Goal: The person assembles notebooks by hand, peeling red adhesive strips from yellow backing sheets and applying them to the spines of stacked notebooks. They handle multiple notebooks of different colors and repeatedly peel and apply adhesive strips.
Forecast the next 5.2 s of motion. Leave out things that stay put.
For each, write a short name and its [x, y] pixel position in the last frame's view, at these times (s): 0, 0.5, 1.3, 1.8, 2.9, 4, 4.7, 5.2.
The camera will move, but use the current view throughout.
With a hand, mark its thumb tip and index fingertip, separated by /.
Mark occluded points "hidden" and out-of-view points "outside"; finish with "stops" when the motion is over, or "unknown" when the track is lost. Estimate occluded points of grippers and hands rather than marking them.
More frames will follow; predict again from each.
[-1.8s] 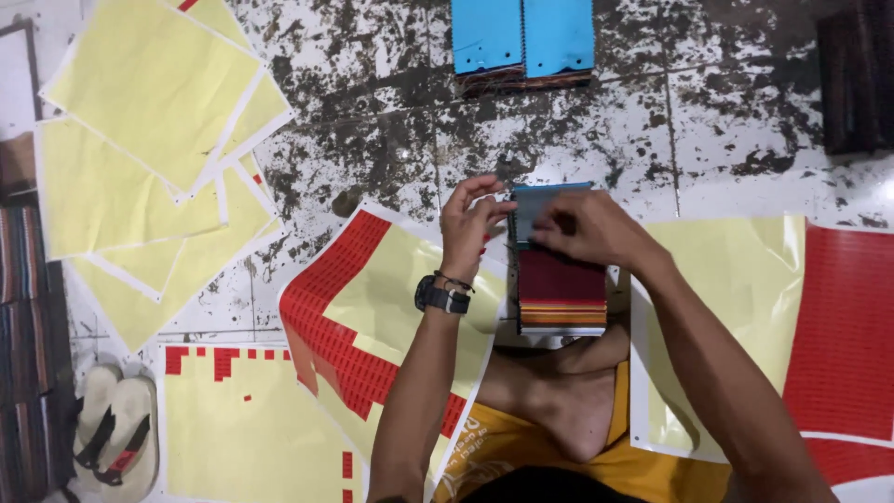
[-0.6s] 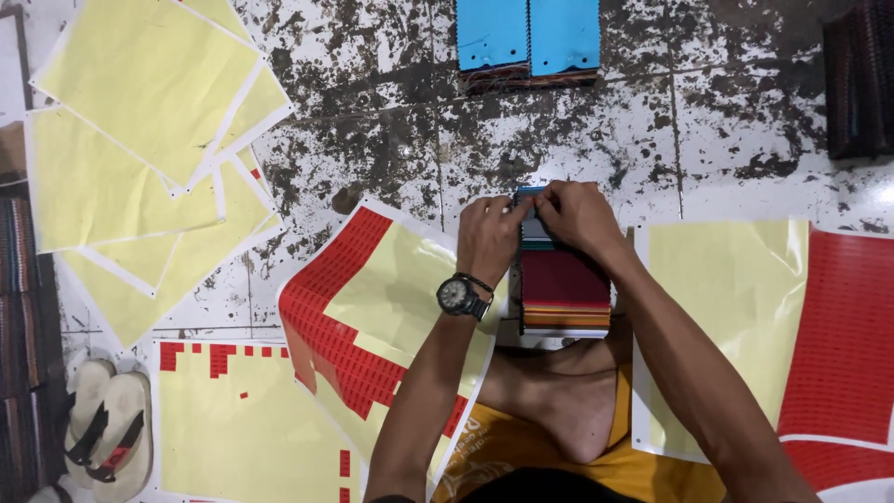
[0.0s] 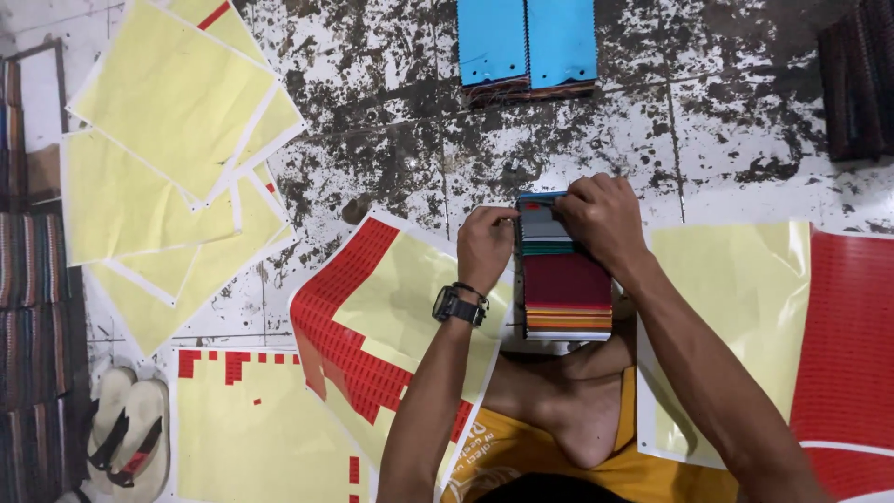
small red sticker: hidden hidden hidden hidden [535, 184] [531, 208] [530, 205] hidden
left hand: [503, 225]/[517, 215] [516, 192]/[525, 186] [493, 215]/[500, 207] [506, 219]/[523, 209] [525, 175]/[539, 175] [501, 222]/[512, 211] [504, 234]/[515, 211] [519, 230]/[521, 219]
right hand: [555, 199]/[565, 206] [545, 239]/[538, 231] [539, 214]/[543, 216] [539, 209]/[542, 210] [549, 239]/[538, 233] [543, 214]/[548, 215] [561, 204]/[559, 199] [563, 259]/[571, 251]

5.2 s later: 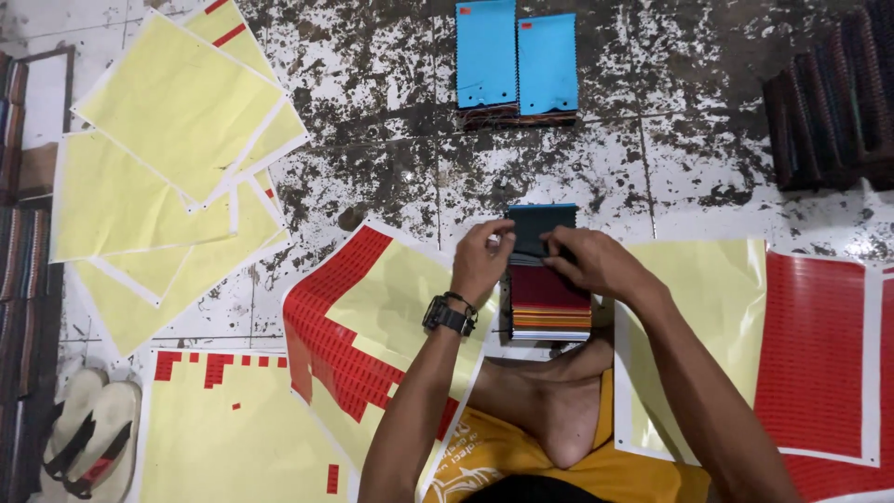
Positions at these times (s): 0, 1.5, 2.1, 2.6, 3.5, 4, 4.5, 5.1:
yellow backing sheet partly covered with red stickers: [391, 340] [391, 340] [387, 363] [391, 356] [402, 350] [408, 355] [396, 356] [405, 351]
left hand: [512, 239]/[513, 229] [447, 312]/[446, 300] [326, 356]/[318, 353] [353, 346]/[351, 343] [348, 353]/[326, 348] [348, 358]/[333, 352] [356, 354]/[313, 342] [335, 358]/[304, 355]
right hand: [552, 264]/[558, 257] [488, 273]/[483, 254] [360, 348]/[366, 335] [371, 348]/[368, 319] [353, 337]/[365, 315] [358, 336]/[369, 321] [359, 359]/[356, 347] [348, 329]/[356, 318]

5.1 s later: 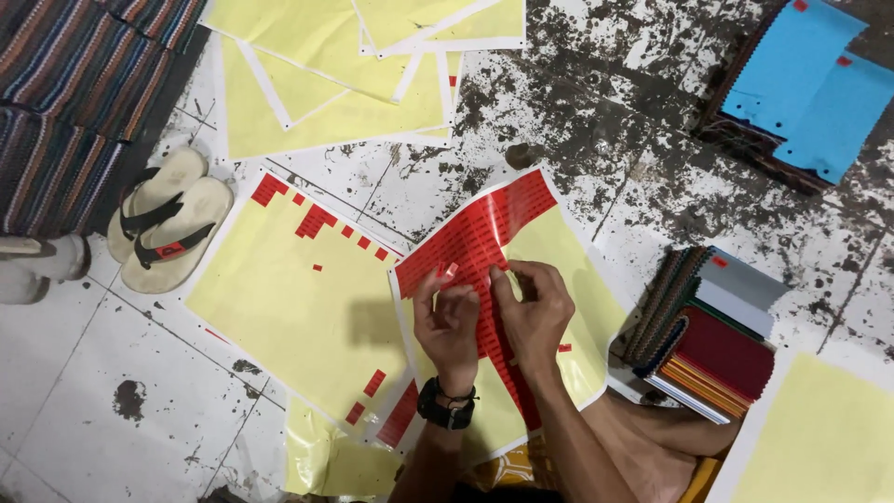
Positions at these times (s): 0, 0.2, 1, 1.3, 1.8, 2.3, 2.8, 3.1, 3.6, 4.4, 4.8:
small red sticker: hidden hidden hidden hidden hidden hidden [707, 343] [801, 402] hidden hidden [749, 260]
left hand: [471, 294]/[439, 272] [479, 294]/[434, 264] [471, 284]/[430, 262] [416, 266]/[407, 241] [407, 286]/[403, 257] [431, 253]/[424, 217] [673, 331]/[696, 340] [786, 382]/[781, 398] [803, 351]/[809, 349] [704, 282]/[712, 264] [710, 258]/[724, 248]
right hand: [499, 273]/[513, 266] [493, 279]/[501, 278] [492, 266]/[494, 268] [438, 323]/[455, 320] [478, 256]/[492, 255] [502, 312]/[511, 312] [696, 364]/[711, 345] [786, 408]/[786, 387] [789, 371]/[783, 363] [746, 276]/[756, 263] [742, 286]/[746, 271]

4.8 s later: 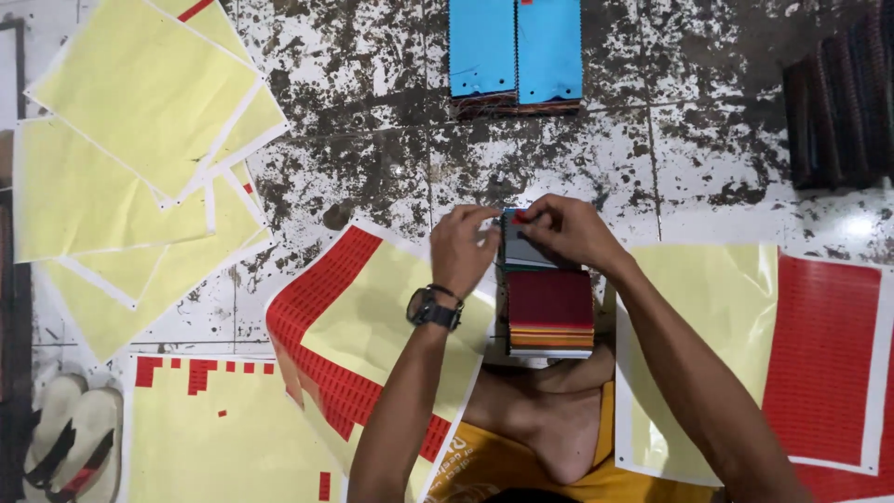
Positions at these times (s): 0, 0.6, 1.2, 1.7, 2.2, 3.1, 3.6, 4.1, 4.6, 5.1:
left hand: [493, 230]/[498, 215] [488, 223]/[490, 211] [495, 226]/[498, 216] [497, 223]/[502, 214] [504, 227]/[509, 216] [502, 236]/[504, 233] [494, 234]/[502, 226] [501, 230]/[518, 216] [491, 238]/[500, 218] [510, 248]/[510, 204]
right hand: [529, 238]/[526, 223] [547, 219]/[534, 211] [544, 215]/[534, 205] [543, 219]/[532, 218] [543, 238]/[532, 225] [530, 230]/[531, 230] [531, 223]/[531, 227] [535, 222]/[536, 212] [549, 212]/[552, 217] [543, 243]/[532, 236]

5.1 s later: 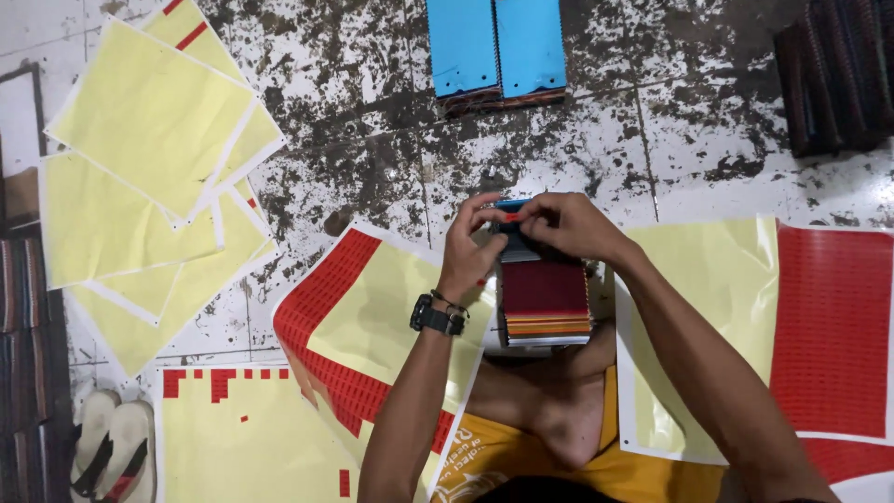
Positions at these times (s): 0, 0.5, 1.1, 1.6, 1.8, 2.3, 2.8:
left hand: [502, 240]/[498, 196] [497, 235]/[505, 201] [482, 236]/[494, 225] [495, 226]/[513, 214] [496, 230]/[510, 218] [477, 225]/[478, 196] [498, 214]/[503, 193]
right hand: [534, 232]/[523, 226] [524, 225]/[521, 229] [522, 219]/[523, 221] [535, 222]/[542, 214] [545, 222]/[546, 199] [539, 226]/[544, 221] [530, 230]/[526, 229]

